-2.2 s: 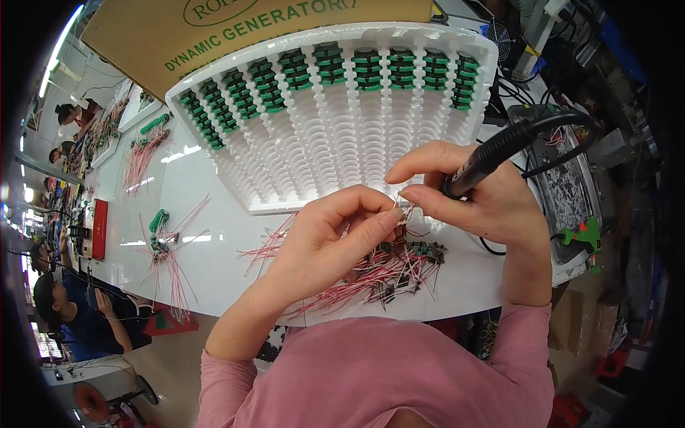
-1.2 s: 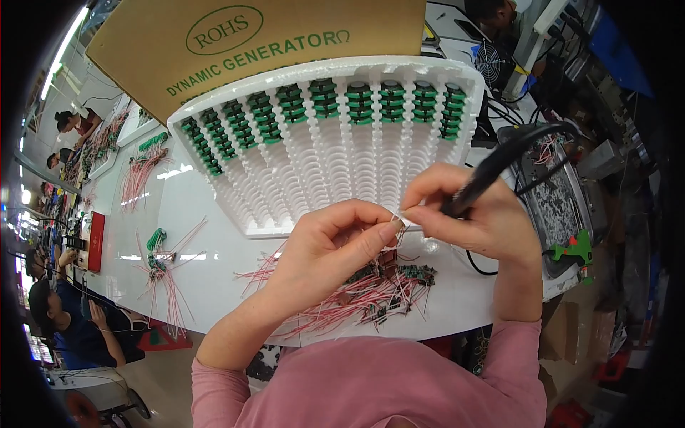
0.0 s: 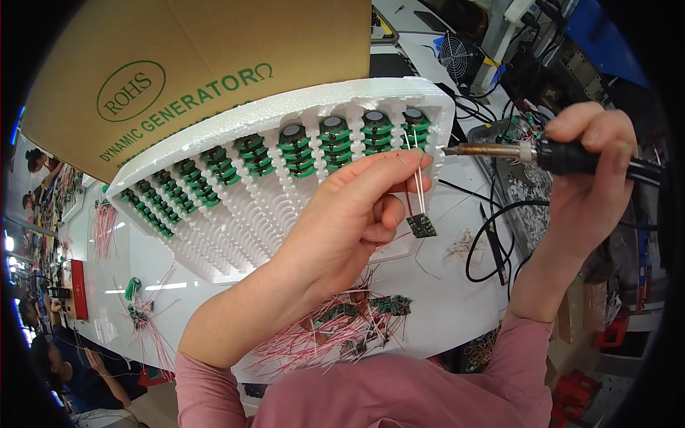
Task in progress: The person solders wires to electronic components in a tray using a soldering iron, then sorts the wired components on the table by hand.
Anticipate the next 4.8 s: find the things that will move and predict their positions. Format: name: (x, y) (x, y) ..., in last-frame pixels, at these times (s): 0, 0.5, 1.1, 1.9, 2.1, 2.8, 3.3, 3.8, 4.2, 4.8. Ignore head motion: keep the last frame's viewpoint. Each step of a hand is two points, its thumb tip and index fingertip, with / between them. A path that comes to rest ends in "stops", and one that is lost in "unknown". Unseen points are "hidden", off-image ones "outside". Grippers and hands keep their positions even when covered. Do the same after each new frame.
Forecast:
black soldering iron: (551, 156) (545, 123) (514, 107) (504, 93) (503, 91) (502, 87) (504, 86) (502, 84) (497, 84) (499, 78)
small circuit board with wires: (421, 226) (431, 236) (422, 237) (420, 224) (421, 223) (423, 218) stops
left hand: (416, 159)/(428, 167) (410, 162)/(427, 173) (403, 166)/(419, 176) (402, 156)/(418, 161) (404, 154)/(420, 159) unknown
right hand: (622, 149)/(588, 138) (609, 87)/(576, 95) (569, 56)/(543, 76) (551, 38)/(528, 65) (552, 35)/(530, 62) (551, 34)/(528, 60) (549, 34)/(525, 58) (550, 32)/(526, 56) (543, 32)/(523, 58) (530, 19)/(515, 46)

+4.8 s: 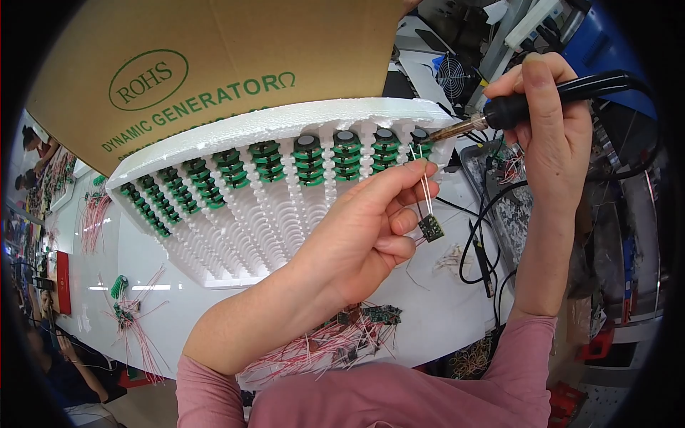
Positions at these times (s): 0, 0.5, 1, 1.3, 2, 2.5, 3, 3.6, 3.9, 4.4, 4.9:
right hand: (540, 64)/(522, 84) (554, 71)/(533, 91) (548, 70)/(528, 92) (548, 72)/(527, 94) (554, 77)/(527, 87) (550, 73)/(528, 89) (540, 67)/(520, 77) (545, 68)/(525, 81) (550, 67)/(530, 80) (544, 66)/(525, 80) (543, 66)/(523, 80)

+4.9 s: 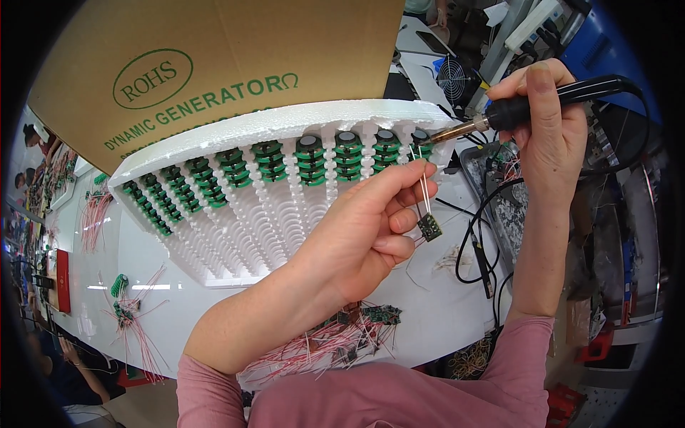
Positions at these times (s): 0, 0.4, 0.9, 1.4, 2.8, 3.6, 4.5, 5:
black soldering iron: (506, 113) (516, 113) (510, 113) (503, 113) (567, 162) (582, 161) (511, 85) (507, 84)
small circuit board with wires: (429, 227) (429, 227) hidden hidden (446, 225) (460, 218) (459, 214) (475, 194)
right hand: (541, 72)/(521, 85) (555, 74)/(533, 84) (545, 72)/(527, 84) (538, 71)/(519, 84) (620, 148)/(592, 147) (626, 148)/(600, 149) (570, 113)/(544, 89) unknown

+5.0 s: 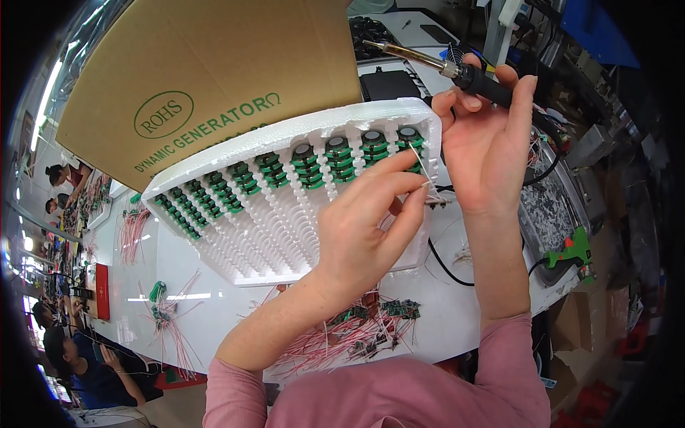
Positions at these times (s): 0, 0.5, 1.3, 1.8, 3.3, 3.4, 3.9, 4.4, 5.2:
black soldering iron: (462, 78) (458, 78) (455, 79) (505, 83) (435, 108) (435, 108) (433, 105) (426, 99) (436, 93)
small circuit board with wires: (435, 202) (421, 194) (414, 194) (398, 208) (362, 209) (360, 208) stops
left hand: (415, 193)/(413, 181) (408, 197)/(408, 183) (414, 201)/(415, 189) (398, 168)/(414, 169) (371, 164)/(392, 165) (370, 162)/(390, 165) (368, 161)/(391, 164) (367, 163)/(388, 163) (364, 159)/(386, 163)

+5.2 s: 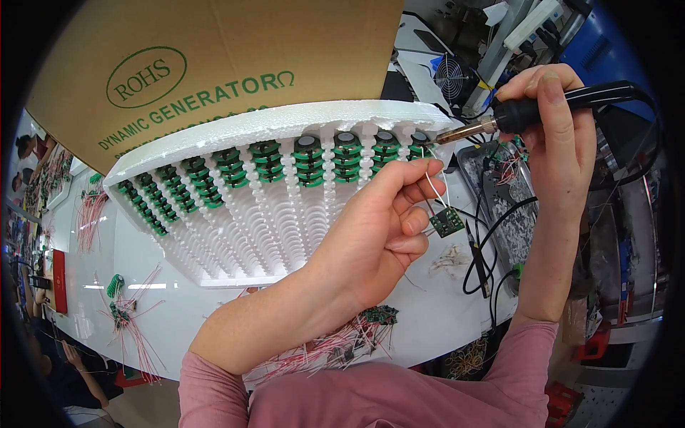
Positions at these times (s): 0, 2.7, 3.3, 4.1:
black soldering iron: (514, 116) hidden (508, 189) (484, 202)
small circuit board with wires: (446, 221) (121, 350) (118, 343) (118, 343)
round green speaker: (420, 139) (108, 326) (114, 310) (114, 310)
left hand: (416, 163)/(431, 170) (122, 336)/(122, 334) (152, 334)/(144, 324) (234, 223)/(244, 215)

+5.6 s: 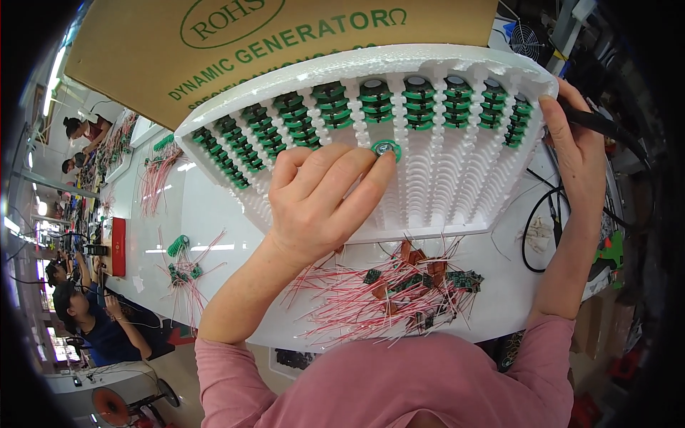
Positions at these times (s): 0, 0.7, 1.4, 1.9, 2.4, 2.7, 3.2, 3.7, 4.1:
round green speaker: (327, 92) (327, 94) (336, 134) (341, 145) (339, 150) stops
round green speaker: (288, 103) (288, 103) (288, 103) (288, 103) (317, 97) (317, 95) (331, 164) (335, 157) (335, 156)
left hand: (367, 171)/(379, 161) (302, 130)/(308, 115) (308, 161)/(316, 149) (332, 172)/(343, 155) (259, 131)/(262, 109) (264, 121)/(266, 106) (289, 189)/(291, 185) (298, 187)/(301, 176) (301, 191)/(305, 178)

